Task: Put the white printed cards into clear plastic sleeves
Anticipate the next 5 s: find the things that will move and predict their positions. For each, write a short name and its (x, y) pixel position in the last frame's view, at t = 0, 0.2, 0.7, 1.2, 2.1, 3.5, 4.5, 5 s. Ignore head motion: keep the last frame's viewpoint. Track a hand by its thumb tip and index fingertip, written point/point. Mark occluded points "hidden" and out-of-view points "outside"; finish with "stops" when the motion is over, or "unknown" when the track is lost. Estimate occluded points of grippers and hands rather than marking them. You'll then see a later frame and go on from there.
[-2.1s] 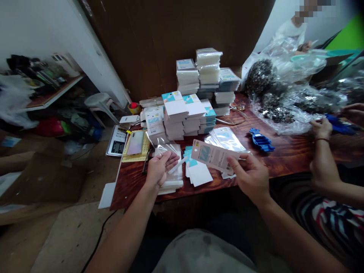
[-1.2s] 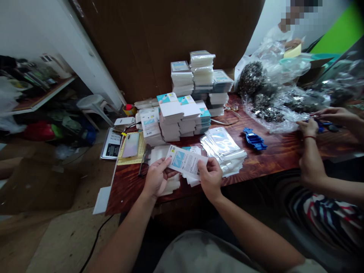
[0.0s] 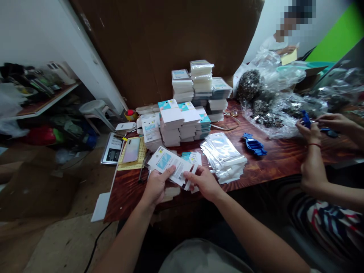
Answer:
white printed card: (172, 166) (171, 162) (221, 146) (221, 146) (221, 146) hidden hidden hidden
clear plastic sleeve: (172, 166) (171, 162) (221, 146) (221, 146) (221, 146) hidden hidden hidden
white printed card: hidden hidden (195, 173) (194, 172) (187, 172) hidden (220, 146) (220, 146)
clear plastic sleeve: hidden hidden (165, 170) (163, 169) (163, 165) hidden (220, 146) (220, 146)
white printed card: hidden hidden hidden hidden hidden (194, 173) (194, 170) (212, 171)
left hand: (177, 167)/(176, 165) (183, 170)/(184, 170) (160, 172)/(150, 171) (154, 166)/(155, 170) (168, 163)/(165, 164) (165, 170)/(154, 169) (169, 166)/(165, 163) (168, 160)/(166, 164)
right hand: (183, 172)/(184, 173) (187, 170)/(191, 173) (232, 150)/(235, 150) (202, 190)/(198, 189) (202, 174)/(205, 178) unknown

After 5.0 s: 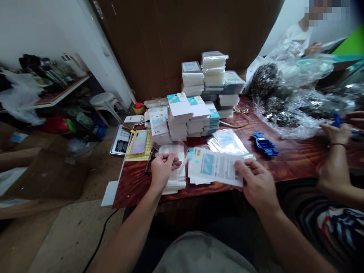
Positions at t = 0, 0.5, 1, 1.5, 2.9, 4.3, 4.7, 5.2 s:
white printed card: (219, 168) (202, 168) (207, 177) (199, 163) (230, 143) stops
clear plastic sleeve: (172, 155) (172, 158) (173, 158) (175, 161) (230, 143) stops
white printed card: hidden hidden hidden hidden (200, 164) (197, 175) (192, 162) (186, 155)
clear plastic sleeve: hidden hidden hidden hidden (170, 163) (172, 156) (173, 157) (183, 151)
left hand: (175, 153)/(173, 157) (180, 157)/(180, 156) (180, 155)/(179, 158) (187, 161)/(187, 162) (161, 163)/(156, 166) (177, 153)/(175, 158) (178, 155)/(178, 156) (186, 161)/(188, 163)
right hand: (236, 164)/(238, 168) (216, 164)/(219, 169) (222, 168)/(224, 174) (216, 162)/(217, 170) (206, 178)/(204, 169) (210, 170)/(213, 177) (205, 161)/(207, 169) (195, 162)/(191, 160)

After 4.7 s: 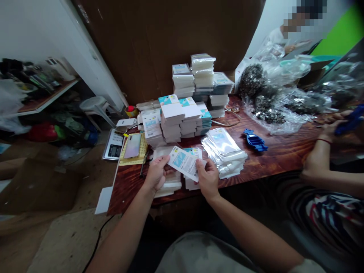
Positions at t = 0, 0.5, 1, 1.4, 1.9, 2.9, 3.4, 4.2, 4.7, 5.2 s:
white printed card: (187, 163) (180, 156) (184, 150) (210, 139) (222, 142) (222, 142) (222, 142) (222, 142) hidden hidden
clear plastic sleeve: (168, 159) (176, 153) (184, 150) (210, 139) (222, 142) (222, 142) (222, 142) (222, 142) hidden hidden
white printed card: hidden hidden hidden (196, 168) (193, 168) (194, 168) (196, 171) (187, 155) (221, 143) (221, 143)
clear plastic sleeve: hidden hidden hidden (167, 162) (166, 165) (164, 163) (167, 161) (187, 155) (221, 143) (221, 143)
clear plastic sleeve: hidden hidden hidden hidden hidden hidden hidden hidden (167, 165) (161, 153)
left hand: (172, 156)/(173, 158) (180, 162)/(182, 163) (189, 170)/(186, 167) (179, 166)/(173, 165) (160, 166)/(154, 168) (169, 157)/(167, 160) (170, 158)/(166, 162) (179, 165)/(176, 165) (158, 167)/(154, 170) (165, 158)/(164, 161)
right hand: (199, 161)/(201, 168) (189, 162)/(186, 161) (191, 166)/(190, 168) (221, 146)/(221, 146) (196, 188)/(195, 180) (209, 171)/(211, 178) (210, 171)/(214, 178) (206, 158)/(206, 157) (198, 180)/(199, 174) (211, 177)/(208, 178)

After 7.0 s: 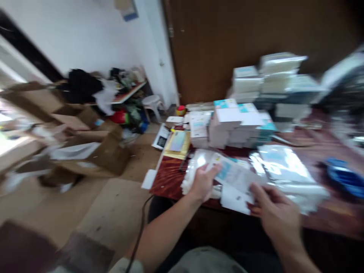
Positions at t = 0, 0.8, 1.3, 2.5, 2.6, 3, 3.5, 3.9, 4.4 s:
white printed card: (235, 175) (230, 166) (295, 162) (300, 160) (300, 160) (300, 160) (300, 160) (300, 160) hidden
clear plastic sleeve: (213, 166) (230, 166) (295, 162) (300, 160) (300, 160) (300, 160) (300, 160) (300, 160) hidden
white printed card: hidden hidden (243, 182) (248, 186) (247, 183) (241, 176) (230, 167) (241, 160) (297, 161)
clear plastic sleeve: hidden hidden (212, 166) (217, 161) (218, 162) (238, 172) (232, 166) (244, 160) (299, 160)
left hand: (224, 166)/(223, 165) (237, 173)/(232, 176) (202, 167)/(195, 168) (224, 166)/(221, 168) (222, 166)/(219, 168) (236, 178)/(236, 181) (241, 182)/(242, 184) (247, 179)/(242, 185) (200, 167)/(194, 167)

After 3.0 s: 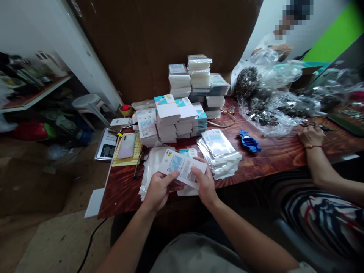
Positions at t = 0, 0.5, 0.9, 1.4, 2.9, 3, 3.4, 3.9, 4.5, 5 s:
white printed card: (183, 168) (172, 164) (180, 154) (217, 142) (218, 143) (218, 143) (218, 143) hidden hidden hidden
clear plastic sleeve: (176, 166) (170, 163) (180, 154) (217, 142) (218, 143) (218, 143) (218, 143) hidden hidden hidden
white printed card: hidden hidden hidden (188, 172) (182, 162) (180, 160) (175, 160) (217, 143) stops
clear plastic sleeve: hidden hidden hidden (160, 167) (176, 161) (177, 159) (175, 160) (218, 143) stops
white printed card: hidden hidden hidden hidden hidden hidden hidden (187, 170) (189, 172) (194, 183)
left hand: (180, 171)/(182, 173) (183, 173)/(186, 174) (188, 169)/(187, 174) (153, 169)/(147, 172) (185, 167)/(183, 163) (185, 167)/(184, 163) (188, 172)/(189, 172) (158, 165)/(150, 163) (147, 164)/(147, 169) (164, 157)/(163, 160)
right hand: (192, 167)/(192, 162) (189, 170)/(193, 173) (202, 155)/(202, 150) (206, 160)/(205, 154) (194, 165)/(196, 160) unknown

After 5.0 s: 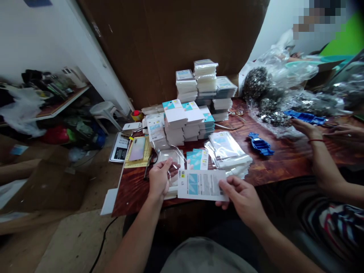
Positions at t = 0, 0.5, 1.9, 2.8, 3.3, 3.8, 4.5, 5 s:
white printed card: (202, 185) (192, 167) (225, 145) (225, 145) (225, 145) (225, 145) hidden hidden
clear plastic sleeve: (169, 162) (172, 164) (225, 145) (225, 145) (225, 145) (225, 145) hidden hidden
white printed card: hidden hidden (199, 171) (200, 174) (185, 165) (175, 157) (225, 145) (226, 147)
clear plastic sleeve: hidden hidden (169, 168) (174, 158) (175, 163) (175, 157) (225, 145) (226, 147)
clear plastic sleeve: hidden hidden hidden (144, 178) (144, 178) (144, 178) (140, 177) (134, 179)
left hand: (172, 159)/(171, 162) (184, 165)/(183, 165) (157, 165)/(157, 170) (178, 160)/(177, 163) (175, 162)/(177, 160) (180, 167)/(185, 167) (163, 177)/(160, 173) (145, 183)/(129, 180)
right hand: (223, 181)/(224, 186) (209, 172)/(211, 179) (207, 193)/(202, 193) (213, 172)/(212, 176) (198, 168)/(196, 171) (183, 172)/(191, 167) (219, 155)/(221, 149) (205, 188)/(200, 187)

